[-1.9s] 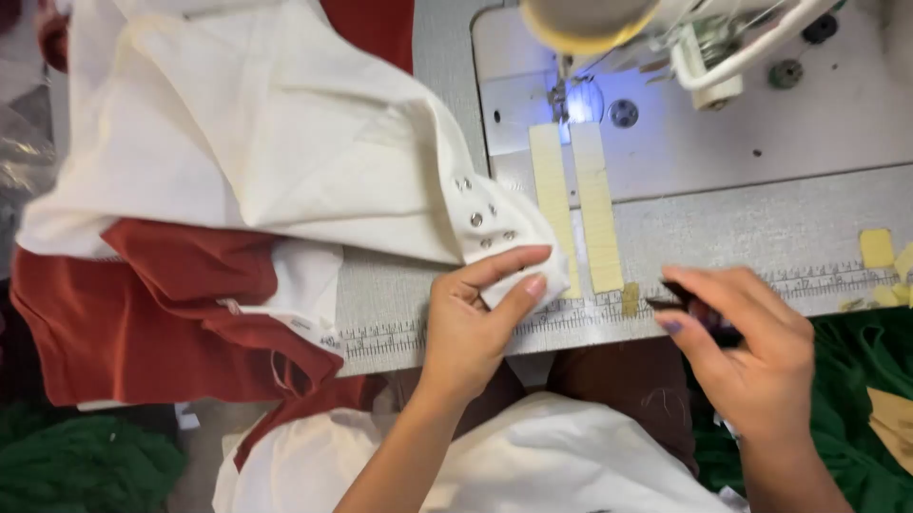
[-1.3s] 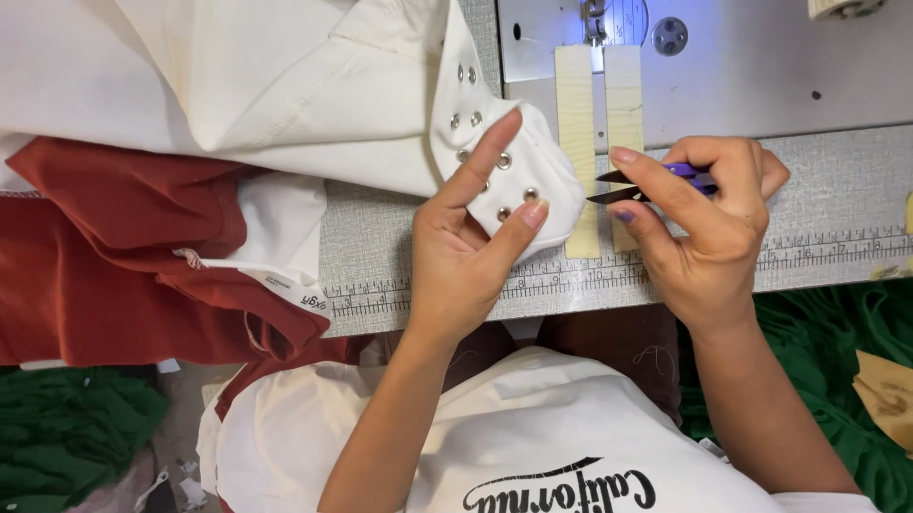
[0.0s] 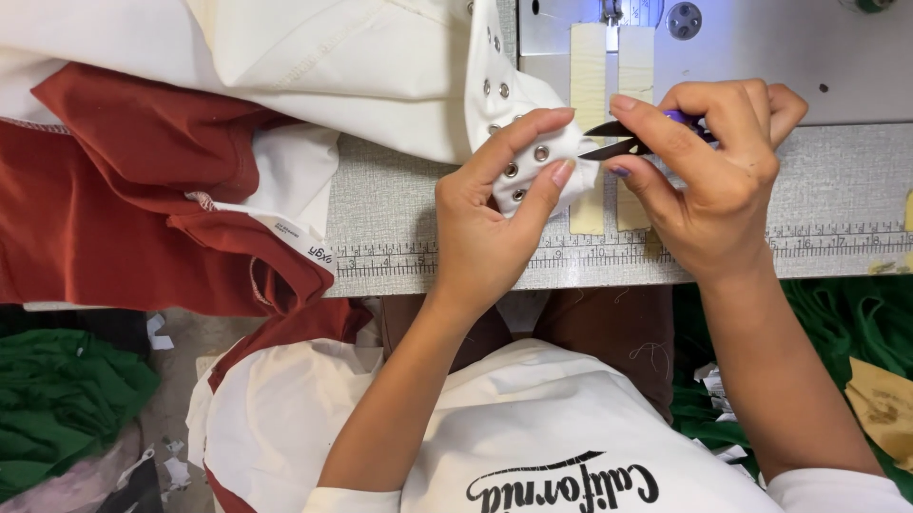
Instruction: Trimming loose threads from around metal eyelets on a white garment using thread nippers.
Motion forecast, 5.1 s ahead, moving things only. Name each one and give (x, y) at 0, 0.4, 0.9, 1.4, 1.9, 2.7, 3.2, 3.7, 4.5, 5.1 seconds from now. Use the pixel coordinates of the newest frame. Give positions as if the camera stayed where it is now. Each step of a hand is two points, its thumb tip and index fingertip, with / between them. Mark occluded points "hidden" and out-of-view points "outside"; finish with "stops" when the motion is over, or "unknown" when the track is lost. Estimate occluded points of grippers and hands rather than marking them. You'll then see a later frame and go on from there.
purple-handled thread nippers: (649, 135) (650, 134) (650, 137) (652, 141) (651, 143) (646, 166) (651, 146) stops
right hand: (614, 166)/(617, 101) (622, 162)/(623, 101) (616, 162)/(620, 106) (621, 160)/(622, 109) (617, 162)/(620, 110) (607, 188)/(615, 143) (608, 157)/(624, 118) (609, 158)/(621, 119) (613, 157)/(624, 119) (606, 160)/(623, 128)

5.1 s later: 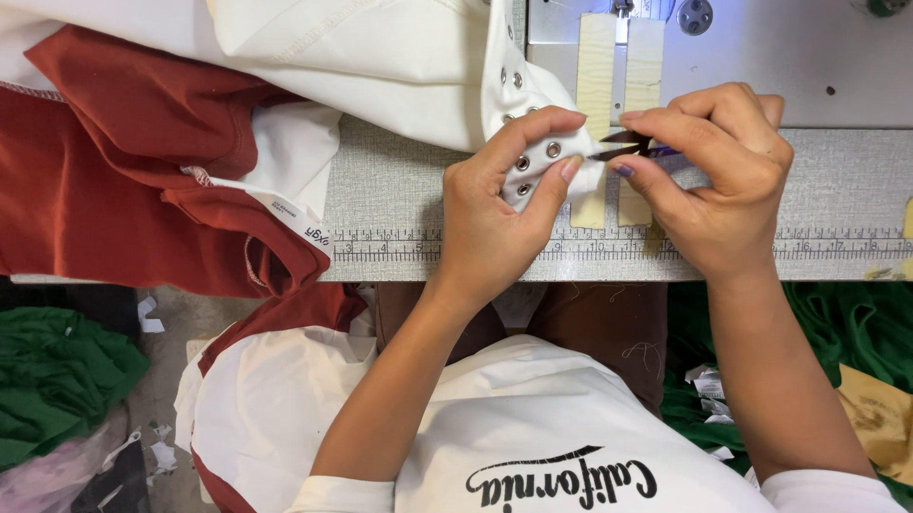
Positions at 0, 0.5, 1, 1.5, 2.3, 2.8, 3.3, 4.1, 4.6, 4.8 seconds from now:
left hand: (572, 161)/(576, 123) (571, 162)/(573, 123) (568, 160)/(562, 124) (570, 161)/(566, 131) (571, 161)/(565, 129) (567, 158)/(556, 119) stops

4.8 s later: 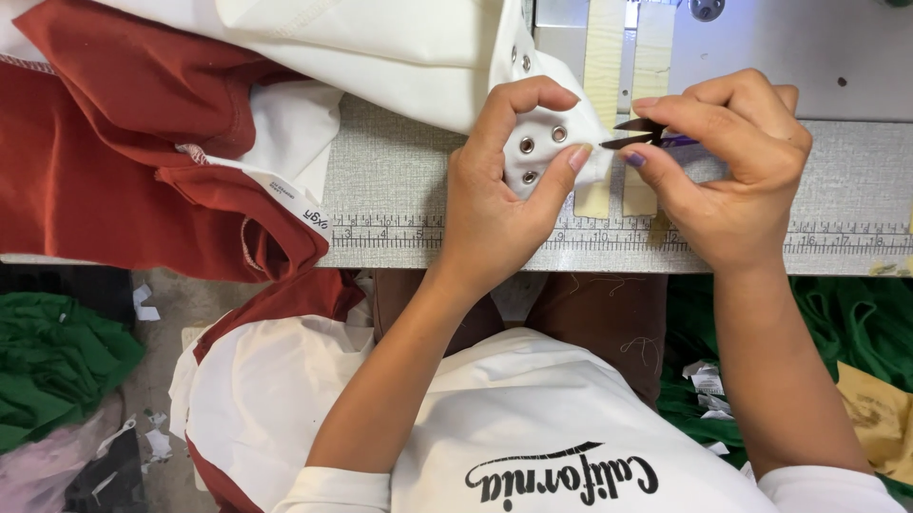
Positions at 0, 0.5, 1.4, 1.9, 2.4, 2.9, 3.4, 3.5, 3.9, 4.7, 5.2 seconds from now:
white garment with metal eyelets and red sleeves: (290, 53) (291, 54) (289, 52) (289, 53) (290, 52) (289, 52) (275, 41) (271, 42) (255, 38) (224, 23) (225, 8)
purple-handled thread nippers: (665, 135) (662, 140) (660, 144) (653, 149) (653, 152) (670, 144) (660, 165) (641, 173) (641, 177) (585, 184) (565, 179)
left hand: (579, 150)/(564, 108) (577, 147)/(566, 109) (572, 140)/(562, 102) (571, 139)/(561, 101) (571, 138)/(561, 101) (578, 149)/(565, 99) (520, 112)/(515, 95) (527, 114)/(515, 89) (543, 124)/(511, 69) (496, 125)/(443, 58) (499, 129)/(437, 69)
right hand: (620, 139)/(643, 107) (616, 145)/(640, 113) (621, 154)/(642, 113) (611, 159)/(636, 120) (620, 155)/(633, 125) (630, 151)/(650, 116) (583, 163)/(607, 145) (583, 150)/(588, 153) (596, 173)/(594, 184) (569, 196)/(581, 150) (553, 192)/(561, 161)

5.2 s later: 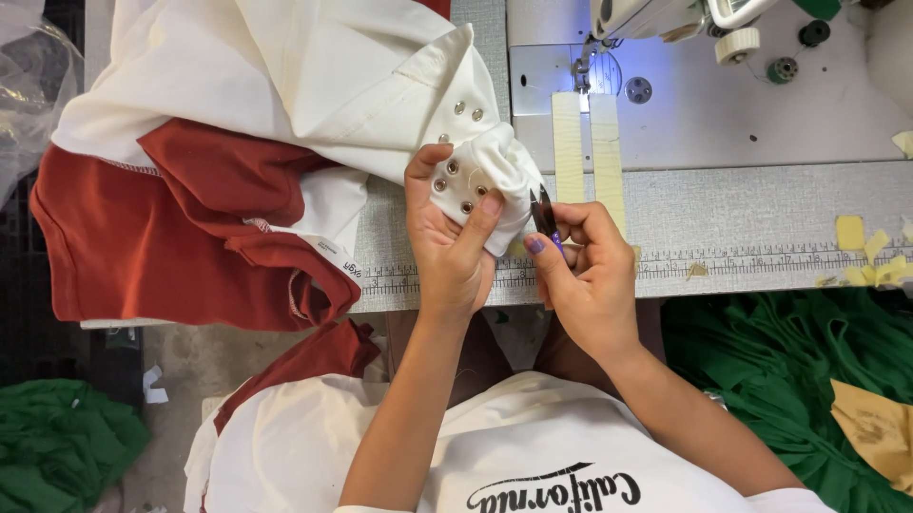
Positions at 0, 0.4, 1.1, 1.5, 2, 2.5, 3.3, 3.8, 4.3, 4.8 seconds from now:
purple-handled thread nippers: (548, 228) (607, 246) (612, 222) (596, 219) (599, 214) (617, 212) (611, 224) (616, 226) (618, 227) (657, 293)
left hand: (492, 194)/(442, 155) (500, 194)/(447, 155) (542, 208)/(475, 140) (532, 207)/(474, 169) (519, 201)/(463, 181) (541, 201)/(487, 165) (520, 184)/(467, 157) (537, 188)/(488, 170) (544, 184)/(490, 183) (508, 150)/(474, 132)
right hand: (539, 238)/(544, 215) (550, 230)/(586, 190) (567, 204)/(559, 219) (566, 205)/(558, 224) (570, 199)/(561, 215) (574, 196)/(570, 210) (564, 192)/(560, 207) (573, 192)/(568, 209) (577, 198)/(571, 213) (613, 285)/(580, 306)

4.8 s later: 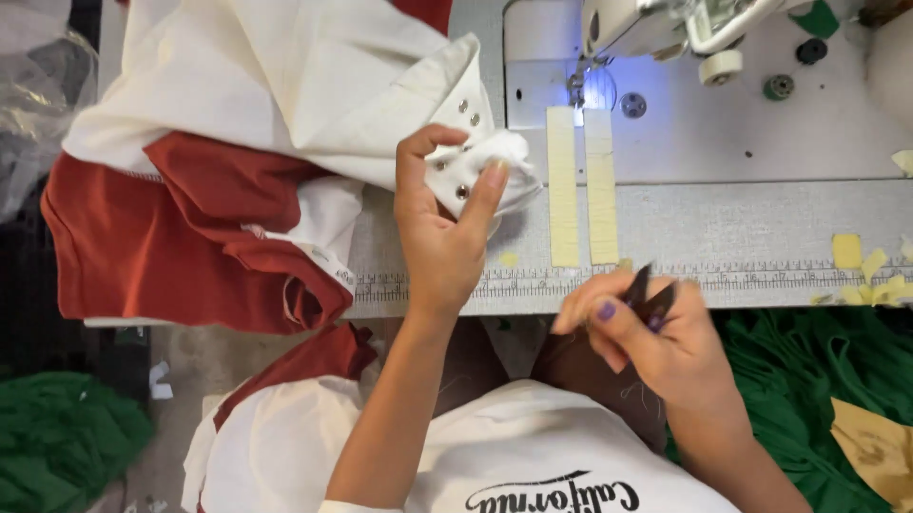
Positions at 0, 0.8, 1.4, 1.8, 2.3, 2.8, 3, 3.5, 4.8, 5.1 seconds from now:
white garment with metal eyelets and red sleeves: (292, 138) (292, 146) (283, 152) (280, 150) (282, 153) (286, 151) (293, 149) (297, 144) (373, 165) (375, 174)
purple-handled thread nippers: (639, 309) (578, 219) (577, 206) (577, 201) (579, 204) (606, 211) (597, 232) (596, 277) (656, 322) (652, 340)
left hand: (496, 165)/(463, 147) (481, 198)/(465, 150) (474, 196)/(437, 125) (482, 207)/(436, 130) (483, 205)/(433, 128) (489, 210)/(447, 139) (504, 218)/(442, 140) (438, 180)/(386, 129) (629, 251)/(625, 203) (566, 316)/(556, 290)
right hand: (596, 300)/(565, 319) (542, 183)/(541, 194) (548, 212)/(567, 177) (547, 197)/(558, 179) (547, 202)/(562, 185) (577, 216)/(601, 178) (554, 214)/(565, 224) (557, 266)/(570, 273) (632, 296)/(629, 278) (657, 304)/(618, 289)

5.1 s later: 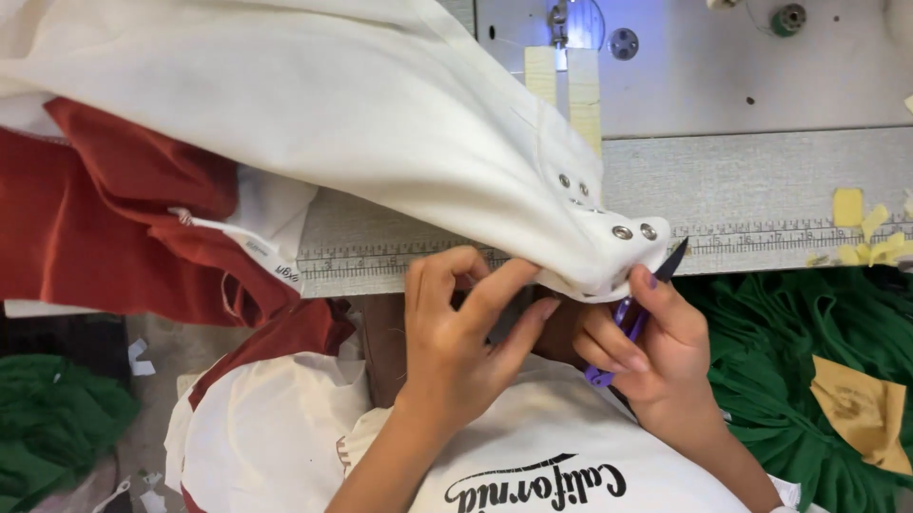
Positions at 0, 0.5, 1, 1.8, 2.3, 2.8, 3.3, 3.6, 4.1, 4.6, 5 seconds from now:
white garment with metal eyelets and red sleeves: (314, 131) (288, 157) (228, 164) (336, 129) (341, 134) (340, 145) (340, 146) (338, 145) (335, 146) (339, 158) (337, 167)
purple-handled thread nippers: (635, 313) (630, 289) (529, 274) (756, 163) (578, 235) (585, 229) (591, 233) (599, 238) (608, 261) (611, 243) (624, 258)
left hand: (542, 291)/(529, 263) (513, 292)/(509, 281) (444, 359)/(461, 347) (440, 293)/(445, 304) (514, 251)/(501, 171) (506, 278)/(494, 231) (503, 279)/(505, 231) (506, 281)/(518, 239) (537, 259)/(513, 236) (545, 272)/(521, 204) (530, 294)/(533, 234)
right hand: (641, 274)/(599, 258) (603, 254)/(618, 250) (537, 258)/(484, 238) (689, 132)/(714, 102) (597, 230)/(534, 193) (555, 238)/(535, 206) (571, 235)/(544, 227) (568, 242)/(546, 204) (591, 262)/(545, 234) (580, 232)/(561, 198) (635, 244)/(561, 225)

